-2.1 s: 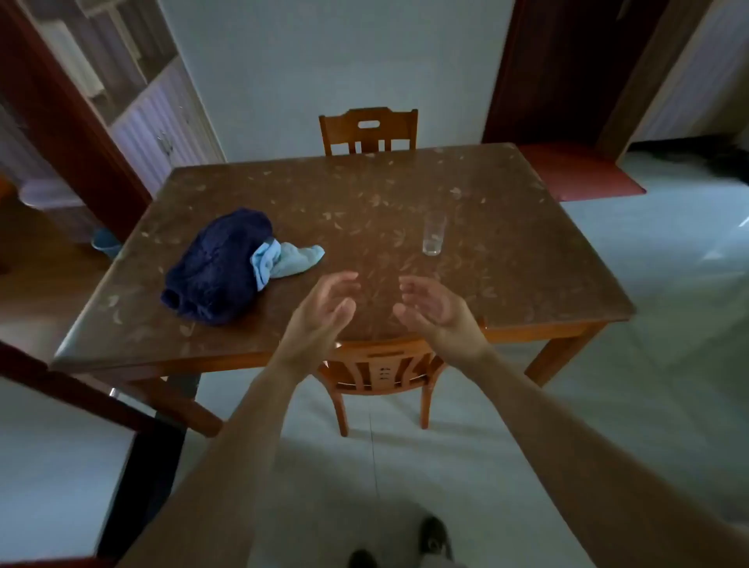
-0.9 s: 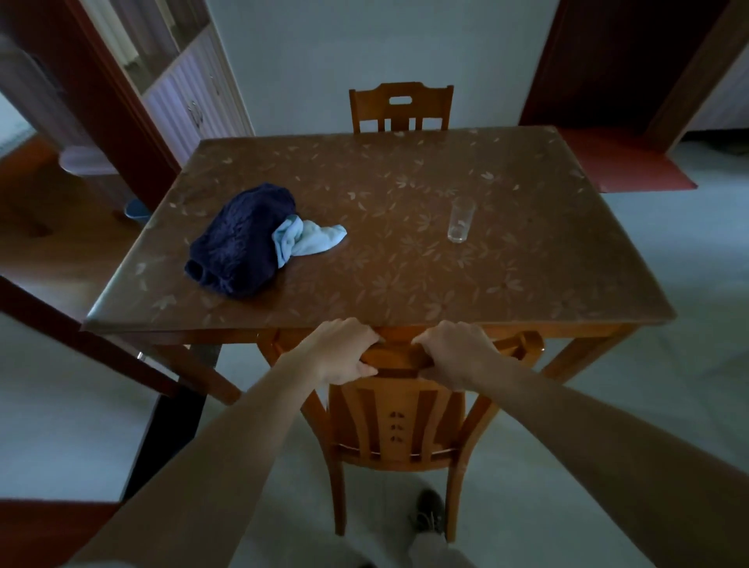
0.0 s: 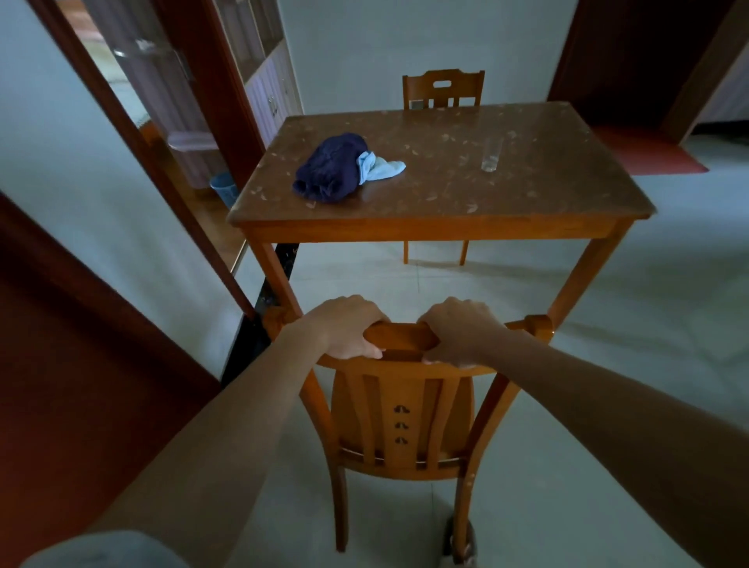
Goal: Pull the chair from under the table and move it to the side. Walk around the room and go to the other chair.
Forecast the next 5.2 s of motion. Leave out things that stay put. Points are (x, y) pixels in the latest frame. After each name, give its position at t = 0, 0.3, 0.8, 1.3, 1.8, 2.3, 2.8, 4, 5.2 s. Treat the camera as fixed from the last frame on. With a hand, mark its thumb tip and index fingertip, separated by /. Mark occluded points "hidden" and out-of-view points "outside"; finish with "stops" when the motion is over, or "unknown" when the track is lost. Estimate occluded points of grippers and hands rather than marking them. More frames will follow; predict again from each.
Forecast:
wooden slat-back chair: (401, 422) (354, 546) outside outside outside outside (442, 276) stops
left hand: (392, 349)/(390, 322) (347, 455)/(352, 416) outside outside outside outside unknown
right hand: (416, 354)/(423, 334) (374, 455)/(385, 429) outside outside outside outside unknown

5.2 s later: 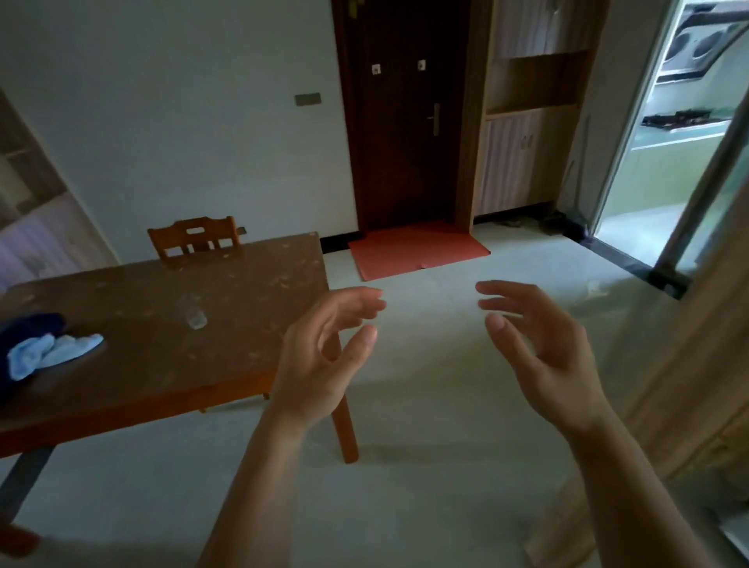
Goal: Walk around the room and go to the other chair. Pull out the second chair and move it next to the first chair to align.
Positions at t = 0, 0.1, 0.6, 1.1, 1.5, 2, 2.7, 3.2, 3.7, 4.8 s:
left hand: (370, 317)/(377, 289) (372, 283)/(377, 259) (382, 182)/(384, 179) (417, 147)/(417, 148) (389, 126)/(386, 123) (355, 117)/(351, 112) (304, 112)/(297, 112) (251, 131)/(240, 132) (203, 142)/(194, 142) (201, 226)/(198, 232)
right hand: (488, 309)/(479, 286) (470, 269)/(460, 256) (428, 179)/(426, 171) (445, 150)/(444, 146) (409, 127)/(406, 121) (369, 115)/(364, 111) (315, 113)/(308, 111) (258, 125)/(248, 121) (209, 137)/(197, 137) (196, 216)/(180, 227)

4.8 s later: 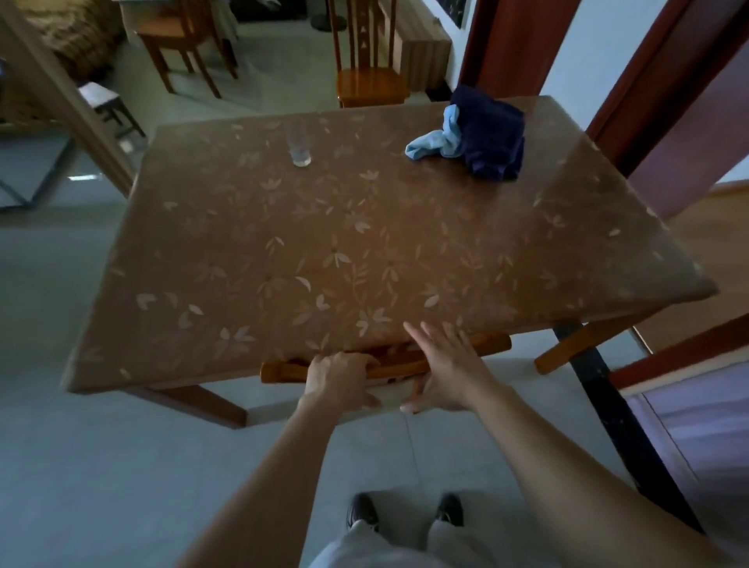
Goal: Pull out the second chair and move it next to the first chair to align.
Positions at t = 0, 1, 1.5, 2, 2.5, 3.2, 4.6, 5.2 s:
wooden slat-back chair: (390, 365) (382, 401) outside outside outside outside outside outside
left hand: (384, 397)/(380, 358) (365, 350)/(353, 346) (269, 567)/(245, 565) outside unknown
right hand: (398, 408)/(409, 321) (409, 358)/(410, 338) outside/(366, 553) outside unknown

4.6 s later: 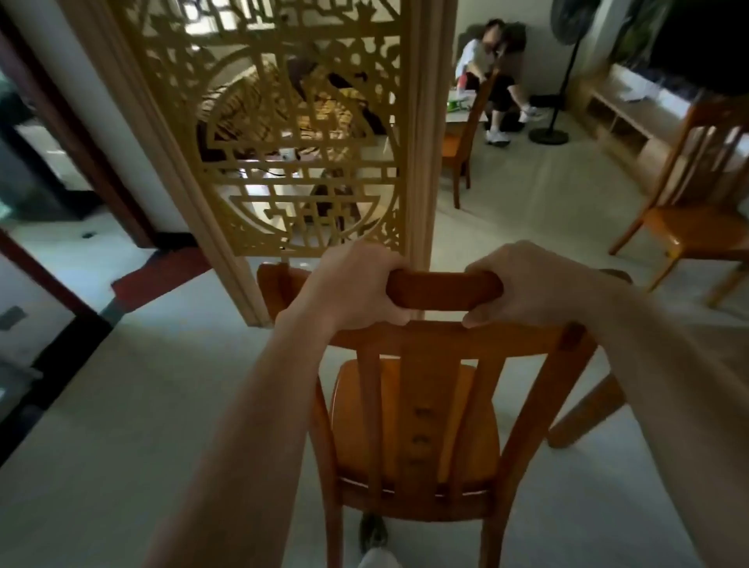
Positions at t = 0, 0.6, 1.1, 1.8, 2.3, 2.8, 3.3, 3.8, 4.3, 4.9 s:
wooden slat-back chair: (419, 422) (455, 263) (526, 219) (593, 179) (657, 159) (687, 136) (709, 122) (736, 124) (729, 119) (683, 114)
left hand: (410, 311)/(408, 292) (474, 205)/(470, 199) (547, 185)/(548, 169) (624, 161)/(632, 148) (687, 143)/(695, 134) (726, 122)/(733, 109) outside outside outside (716, 109)/(722, 111)
right hand: (456, 323)/(453, 309) (504, 220)/(520, 215) (572, 196)/(588, 195) (644, 164)/(656, 162) (705, 146)/(719, 147) (742, 121)/outside outside outside outside (695, 114)/(698, 112)

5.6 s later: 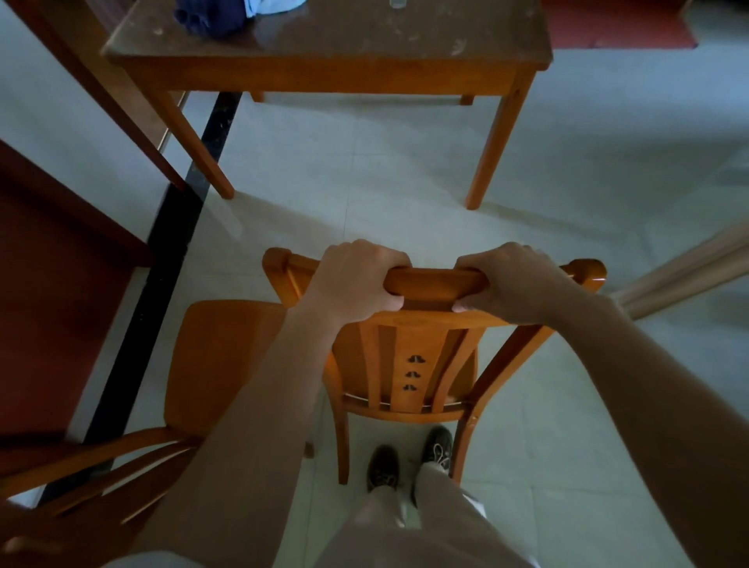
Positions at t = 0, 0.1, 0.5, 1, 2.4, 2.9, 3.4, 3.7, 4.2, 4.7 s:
wooden slat-back chair: (412, 361) (406, 386) (396, 488) (400, 545) (365, 468) (353, 498) (335, 507) (328, 506) (328, 503) outside
left hand: (405, 291)/(409, 282) (403, 317)/(408, 312) (396, 468)/(397, 471) outside (308, 493)/(318, 468) (301, 543)/(322, 517) (275, 557)/(297, 533) (262, 550)/(283, 528) (256, 550)/(274, 521) outside
right hand: (449, 301)/(460, 290) (450, 329)/(460, 318) (445, 486)/(454, 473) outside (461, 527)/(456, 507) outside/(456, 560) outside outside outside outside

